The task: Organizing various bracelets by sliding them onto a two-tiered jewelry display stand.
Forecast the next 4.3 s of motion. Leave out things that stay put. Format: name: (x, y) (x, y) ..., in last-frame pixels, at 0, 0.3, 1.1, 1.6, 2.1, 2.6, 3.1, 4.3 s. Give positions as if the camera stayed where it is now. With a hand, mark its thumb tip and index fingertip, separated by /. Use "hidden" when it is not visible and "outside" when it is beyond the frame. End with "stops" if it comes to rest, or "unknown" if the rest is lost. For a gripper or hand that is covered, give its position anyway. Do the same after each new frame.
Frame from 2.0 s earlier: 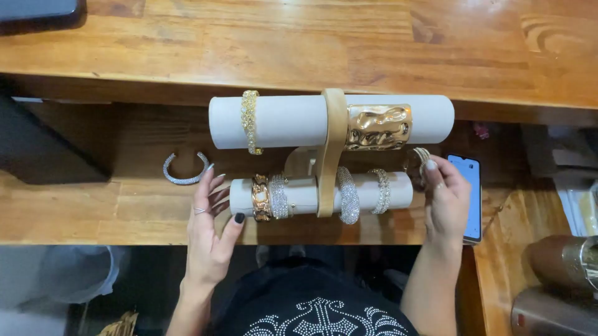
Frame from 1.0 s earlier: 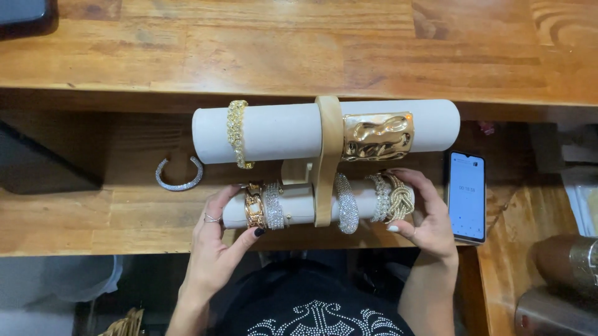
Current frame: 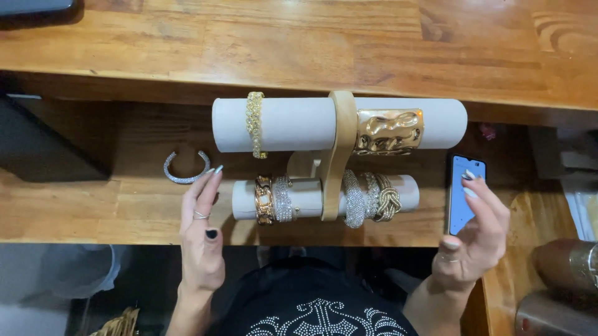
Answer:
silver rhinestone open cuff: (187, 168) (187, 168) (187, 168) (186, 165) (201, 125) (223, 118) (233, 113) (245, 111)
left hand: (209, 232)/(220, 174) (169, 267)/(205, 190) (190, 216)/(127, 165) (190, 179)/(183, 174) (198, 154)/(199, 143) (226, 148)/(202, 105) (256, 137)/(207, 61) (260, 132)/(233, 72)
right hand: (451, 241)/(470, 195) (496, 258)/(520, 232) (409, 241)/(458, 197) (407, 217)/(440, 191) (420, 176)/(482, 120) (388, 152)/(404, 106) (390, 149)/(407, 108) (393, 138)/(410, 111)

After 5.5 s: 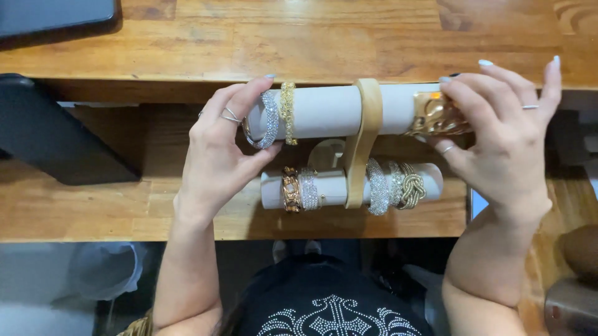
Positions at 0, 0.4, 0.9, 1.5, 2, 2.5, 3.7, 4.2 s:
silver rhinestone open cuff: (264, 119) (265, 120) (259, 119) (230, 171) (223, 166) stops
wide hammered gold cuff: (439, 114) (518, 124) (432, 155) (424, 150) (424, 150) (424, 150) (424, 150) hidden
left hand: (273, 143)/(270, 81) (272, 145)/(261, 76) (231, 161)/(184, 100) (228, 169)/(223, 152) (215, 163)/(208, 145) (301, 211)/(296, 178) (297, 209)/(289, 174) (294, 207)/(287, 172)
right hand: (436, 134)/(446, 90) (494, 140)/(548, 109) (456, 166)/(438, 177) (447, 194)/(485, 165) (389, 207)/(402, 168) (391, 208)/(404, 171) (421, 195)/(442, 174) (390, 201)/(399, 163)

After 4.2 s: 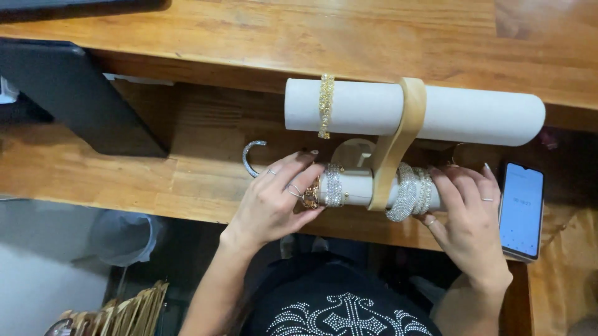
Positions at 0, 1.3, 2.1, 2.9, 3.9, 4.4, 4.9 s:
gold chain-link bracelet: (310, 190) (271, 182) stops
yellow gold crystal bracelet: (326, 106) (326, 106) (326, 106) (297, 107) (256, 152) (261, 152) (261, 152)
narrow clear crystal bracelet: (423, 191) (425, 194) (425, 197) (425, 196) (427, 193) (426, 197) (464, 197)
left hand: (320, 203)/(319, 167) (272, 198)/(264, 164) (299, 160)/(277, 130) (311, 134)/(317, 73) (251, 143)/(245, 131) (345, 208)/(346, 173) (339, 203)/(341, 171)
right hand: (419, 209)/(434, 172) (420, 214)/(437, 176) (409, 230)/(443, 182) (424, 212)/(432, 183) (415, 226)/(434, 183) (420, 216)/(427, 176) (446, 219)/(466, 176)

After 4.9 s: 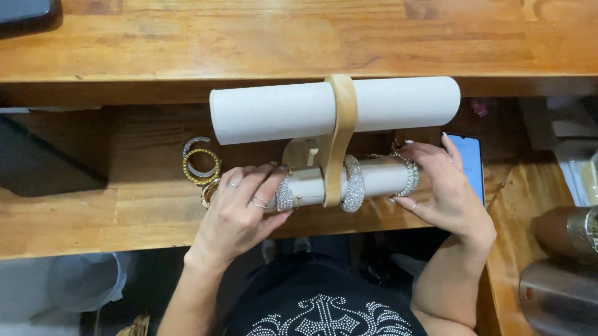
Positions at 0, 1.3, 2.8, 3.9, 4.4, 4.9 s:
narrow clear crystal bracelet: (407, 175) (397, 200) stops
multi-row silver rhinestone bracelet: (284, 192) (278, 190) (179, 199) stops
thick domed rhinestone bangle: (353, 185) (353, 185) (354, 189) (424, 191) (379, 205) (379, 202)
thin gold bow bracelet: (297, 191) (297, 191) (297, 191) (285, 186) (280, 188) (248, 192)
left hand: (289, 204)/(282, 173) (290, 211)/(279, 165) (317, 222)/(286, 171) (289, 205)/(286, 160) (287, 208)/(281, 159) (274, 203)/(248, 160)
right hand: (395, 199)/(404, 156) (364, 210)/(388, 166) (341, 208)/(351, 163) (401, 208)/(437, 160) (367, 220)/(399, 193) (374, 221)/(413, 180)

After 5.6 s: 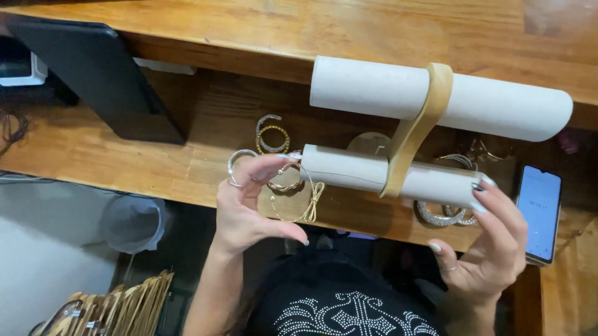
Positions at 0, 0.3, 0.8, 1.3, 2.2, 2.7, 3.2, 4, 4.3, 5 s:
thin gold bow bracelet: (299, 197) (360, 211) (386, 228) (400, 231) (436, 229) (478, 221) outside (510, 122) (485, 116) (472, 113)
left hand: (298, 244)/(279, 159) (371, 257)/(349, 182) (399, 253)/(395, 212) (406, 250)/(405, 220) (429, 263)/(426, 241) (475, 263)/(460, 241) (412, 189)/(394, 140) (352, 106)/(328, 60) (354, 106)/(329, 60) (323, 164)/(308, 119)
right hand: (432, 242)/(476, 207) (374, 274)/(410, 175) (381, 260)/(413, 200) (397, 253)/(430, 212) (491, 275)/(542, 212) (459, 254)/(498, 223) (555, 208)/outside (473, 153)/(520, 93) (447, 143)/(500, 85) (458, 221)/(469, 198)

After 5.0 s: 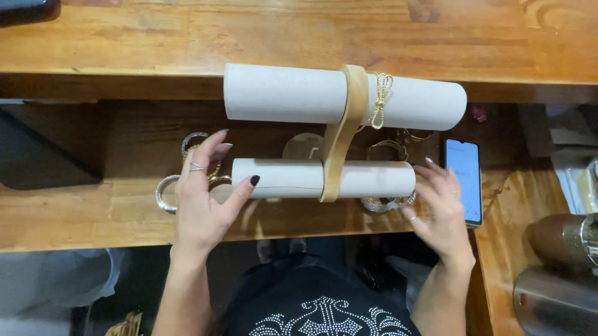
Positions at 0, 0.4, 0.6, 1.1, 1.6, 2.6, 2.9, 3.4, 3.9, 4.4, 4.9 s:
gold chain-link bracelet: (221, 189) (221, 189) (221, 189) (221, 189) hidden hidden hidden (211, 201) (190, 221) (243, 273) (270, 239)
thick domed rhinestone bangle: (380, 201) (398, 200) (431, 177) (399, 178) (404, 186) (381, 184) stops
left hand: (251, 178)/(225, 134) (263, 206)/(244, 159) (256, 208)/(237, 164) (258, 204)/(239, 161) (264, 206)/(245, 161) (261, 202)/(242, 160) (261, 198)/(246, 151) (240, 213)/(221, 193) (198, 216)/(206, 210) (262, 271)/(259, 259) (290, 233)/(285, 219)
right hand: (399, 204)/(405, 180) (401, 202)/(401, 192) (440, 189)/(437, 181) (402, 196)/(415, 154) (396, 228)/(403, 158) (367, 224)/(382, 161) (359, 217)/(379, 156) (367, 222)/(388, 164) (370, 250)/(367, 234) (285, 243)/(272, 246) (276, 229)/(266, 234)

